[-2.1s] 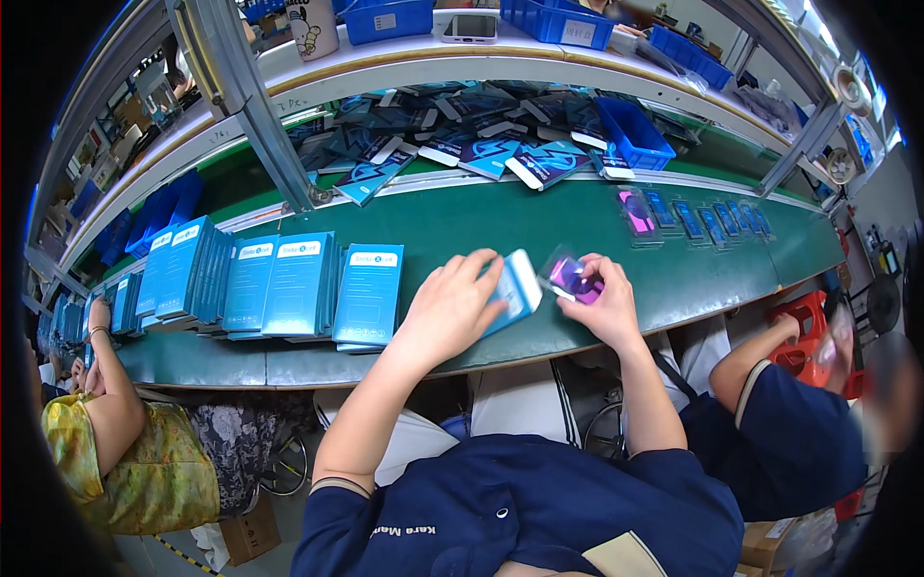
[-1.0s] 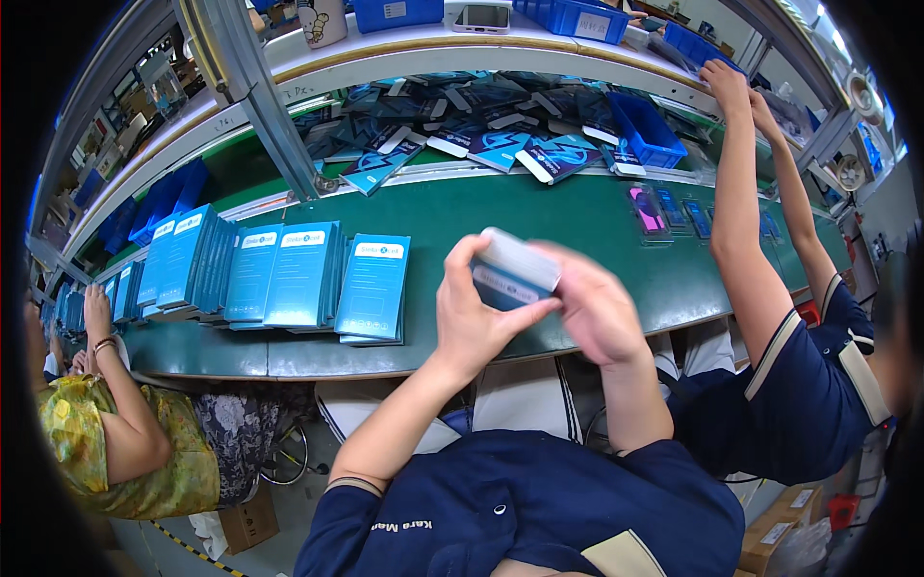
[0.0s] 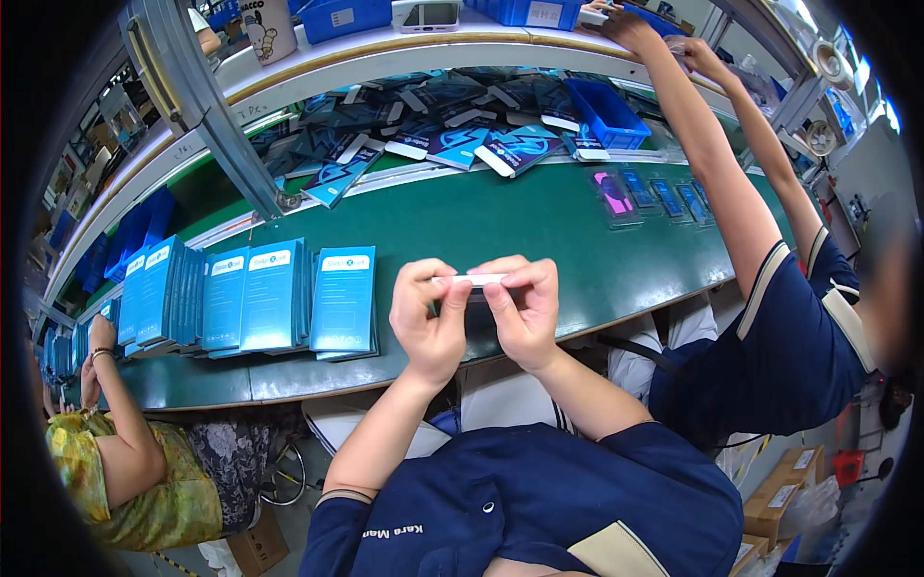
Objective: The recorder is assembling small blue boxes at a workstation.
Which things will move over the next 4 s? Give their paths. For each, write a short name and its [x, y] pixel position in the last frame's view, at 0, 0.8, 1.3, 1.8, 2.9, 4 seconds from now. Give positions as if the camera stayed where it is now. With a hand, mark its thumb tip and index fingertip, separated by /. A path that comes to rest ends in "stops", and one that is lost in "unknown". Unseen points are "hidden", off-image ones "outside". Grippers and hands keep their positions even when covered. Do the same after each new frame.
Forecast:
small blue box: [474, 286] [331, 304] stops
small blue box: [515, 149] [464, 243] [473, 311] [483, 333] [462, 304] [400, 264]
pink item in clear blister pack: [614, 196] [614, 196] [545, 258] hidden hidden hidden
left hand: [466, 284]/[447, 286] [485, 356]/[461, 268] [469, 325]/[457, 270] [481, 360]/[476, 290] [447, 280]/[429, 269] [447, 356]/[426, 369]
right hand: [483, 290]/[505, 275] [508, 292]/[478, 266] [542, 277]/[556, 264] [512, 351]/[472, 313] [484, 293]/[501, 255] [422, 217]/[436, 195]

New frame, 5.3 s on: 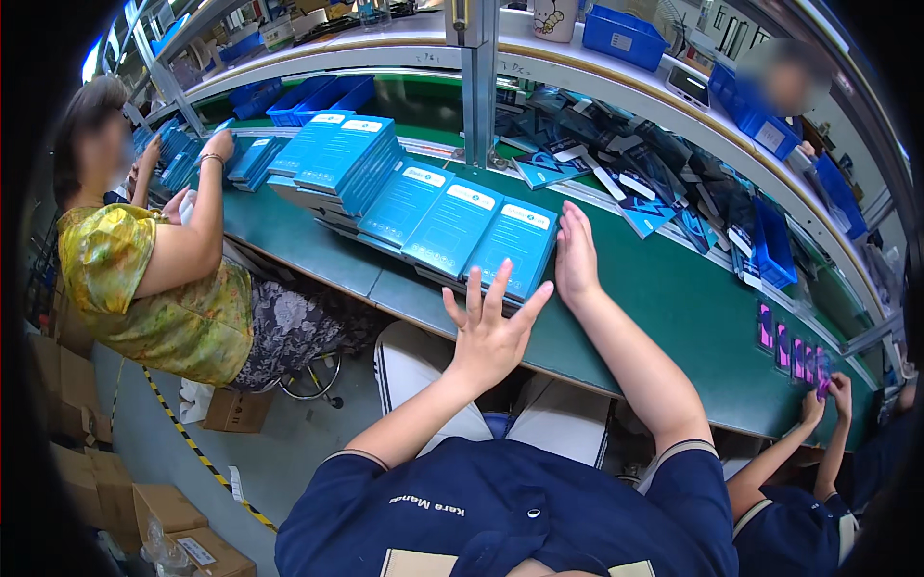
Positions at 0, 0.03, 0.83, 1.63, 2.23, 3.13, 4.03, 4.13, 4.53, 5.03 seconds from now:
small blue box: hidden hidden [661, 215] [630, 330] [635, 324] [619, 320] [604, 352] [605, 361] [599, 383] [609, 386]
left hand: [529, 319]/[544, 287] [529, 319]/[542, 289] [511, 313]/[442, 256] [576, 396]/[606, 328] [578, 388]/[608, 331] [577, 384]/[606, 326] [581, 390]/[600, 330] [581, 390]/[601, 338] [562, 381]/[579, 355] [581, 413]/[613, 367]
right hand: [573, 214]/[567, 202] [572, 217]/[571, 207] [531, 258]/[534, 244] [635, 384]/[619, 355] [638, 355]/[639, 339] [648, 336]/[666, 318] [630, 348]/[635, 333] [640, 347]/[646, 333] [650, 339]/[654, 328] [662, 324]/[671, 309]

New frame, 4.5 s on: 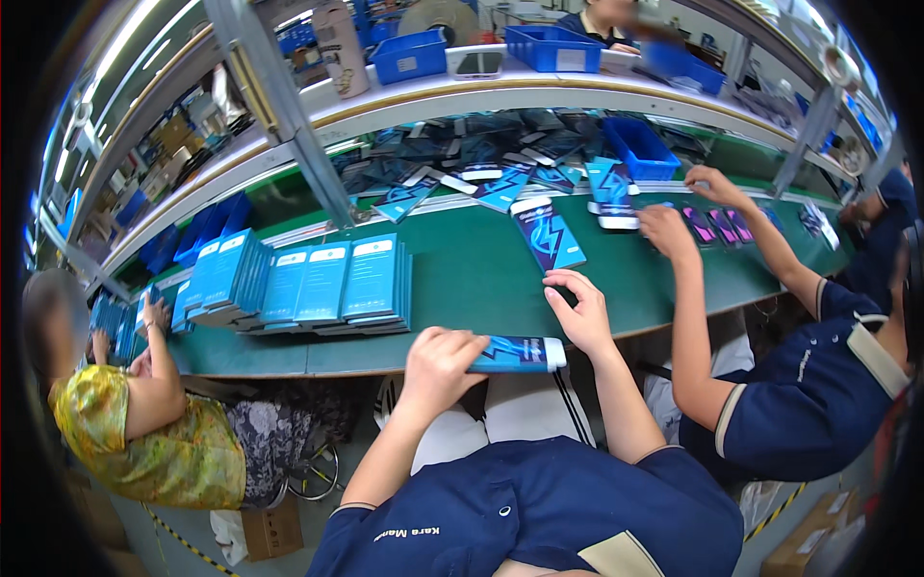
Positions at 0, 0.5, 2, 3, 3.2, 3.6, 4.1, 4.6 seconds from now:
small blue box: [505, 353] [519, 351] [479, 289] [366, 277] stops
small blue box: [547, 235] [547, 235] [547, 235] [468, 313] [531, 352] [518, 330] [507, 334] [488, 296]
pink item in clear blister pack: hidden hidden hidden [636, 224] [636, 224] [587, 310] [554, 327] hidden
left hand: [485, 368]/[483, 340] [518, 387]/[524, 334] [467, 264]/[452, 263] [514, 348]/[488, 297] [511, 386]/[539, 336] [516, 364]/[508, 297] [505, 362]/[498, 304] [523, 313]/[466, 274]
right hand: [548, 293]/[547, 282] [555, 275]/[557, 257] [493, 277]/[505, 263] [560, 255]/[568, 245] [601, 252]/[622, 225] [587, 339]/[594, 299] [553, 355]/[543, 304] [516, 283]/[496, 271]

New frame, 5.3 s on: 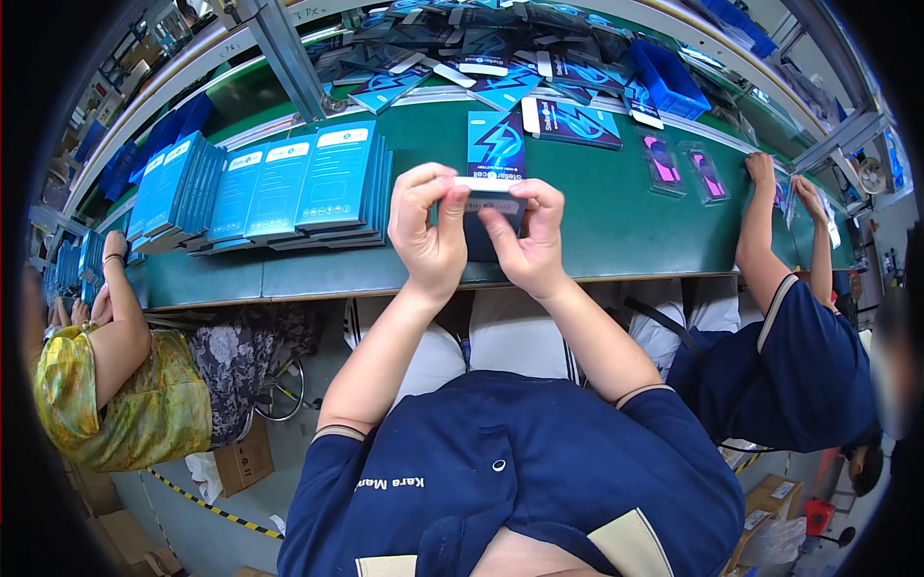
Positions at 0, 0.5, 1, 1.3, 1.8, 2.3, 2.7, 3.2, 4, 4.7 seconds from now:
small blue box: [489, 224] [413, 191] [416, 205] [416, 205] [416, 205] [416, 205] [416, 205] hidden hidden hidden
small blue box: [495, 146] [512, 181] [553, 251] [556, 235] [552, 193] [532, 199] [511, 190] [411, 200] stops
small blue box: [572, 123] [572, 123] [572, 123] [572, 123] [572, 123] [572, 123] [572, 123] [578, 225] [549, 243] [538, 198]
pink item in clear blister pack: [661, 162] [661, 162] [644, 212] [630, 238] hidden hidden hidden hidden hidden hidden
left hand: [468, 192]/[447, 176] [474, 221]/[453, 180] [555, 250]/[555, 217] [554, 276]/[553, 204] [577, 242]/[532, 168] [516, 166]/[499, 165] [518, 230]/[497, 148] [561, 265]/[555, 209] [550, 274]/[546, 201] [513, 166]/[494, 157]
right hand: [486, 209]/[509, 184] [534, 235]/[520, 205] [633, 223]/[652, 203] [613, 269]/[626, 233] [589, 207]/[567, 179] [549, 185]/[554, 165] [535, 174]/[538, 154] [657, 150]/[674, 150] [593, 271]/[573, 235] [544, 179]/[557, 164]

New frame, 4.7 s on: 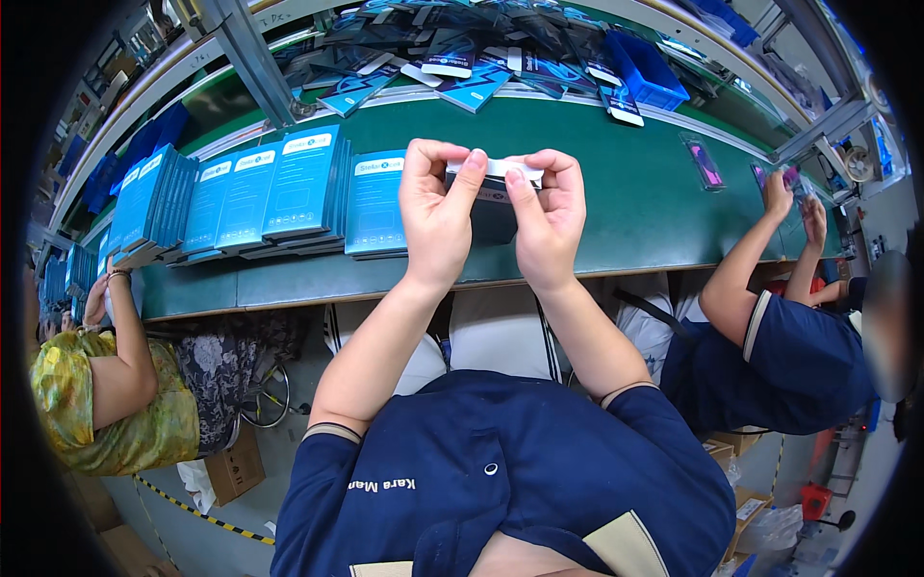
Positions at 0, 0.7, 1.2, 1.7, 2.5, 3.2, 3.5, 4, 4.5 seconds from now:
small blue box: [494, 198] [374, 185] [375, 195] [375, 195] [375, 195] [375, 195] [375, 195] hidden hidden
small blue box: [475, 85] [477, 93] [525, 149] [562, 252] [518, 202] [514, 202] [439, 171] [376, 196] [376, 196]
small blue box: hidden hidden hidden hidden [483, 109] [483, 109] [483, 109] [527, 231] [521, 231]
pink item in clear blister pack: [705, 163] [705, 163] [697, 158] [615, 198] hidden hidden hidden hidden hidden
pink item in clear blister pack: hidden hidden hidden hidden hidden hidden hidden [629, 156] [596, 222]
left hand: [478, 163]/[459, 155] [425, 193]/[393, 158] [565, 247]/[556, 172] [533, 263]/[545, 227] [548, 238]/[493, 170] [498, 196]/[480, 158] [456, 222]/[420, 145] [529, 291]/[545, 231] [525, 272]/[509, 200]
right hand: [511, 175]/[524, 159] [458, 135]/[471, 99] [672, 157]/[694, 153] [608, 218]/[632, 213] [553, 190]/[523, 173] [510, 203]/[544, 180] [484, 154]/[490, 122] [581, 179]/[586, 162] [590, 251]/[599, 215]

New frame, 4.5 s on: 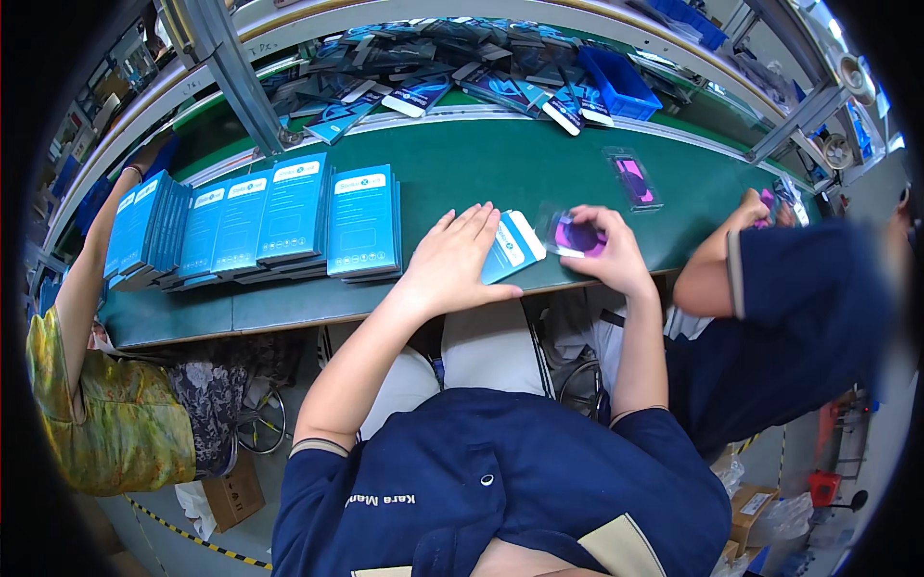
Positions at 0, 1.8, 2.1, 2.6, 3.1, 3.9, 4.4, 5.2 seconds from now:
small blue box: [502, 248] [354, 207] [355, 207] [355, 207] [355, 207] [355, 207] [355, 207] hidden
small blue box: hidden [555, 128] [511, 250] [509, 248] [502, 256] [504, 223] [494, 240] [375, 184]
pink item in clear blister pack: [634, 180] [634, 180] [634, 180] [581, 228] [561, 256] hidden hidden hidden
left hand: [508, 287]/[490, 218] [435, 223]/[407, 184] [512, 308]/[533, 246] [510, 287]/[496, 218] [505, 292]/[491, 228] [535, 240]/[477, 193] [481, 209]/[465, 204] [411, 272]/[369, 274]
right hand: [570, 263]/[578, 228] [517, 181]/[541, 133] [599, 197]/[599, 179] [572, 255]/[593, 236] [555, 291]/[555, 256] [535, 206]/[514, 186] [515, 218]/[531, 203] [386, 154]/[414, 122]

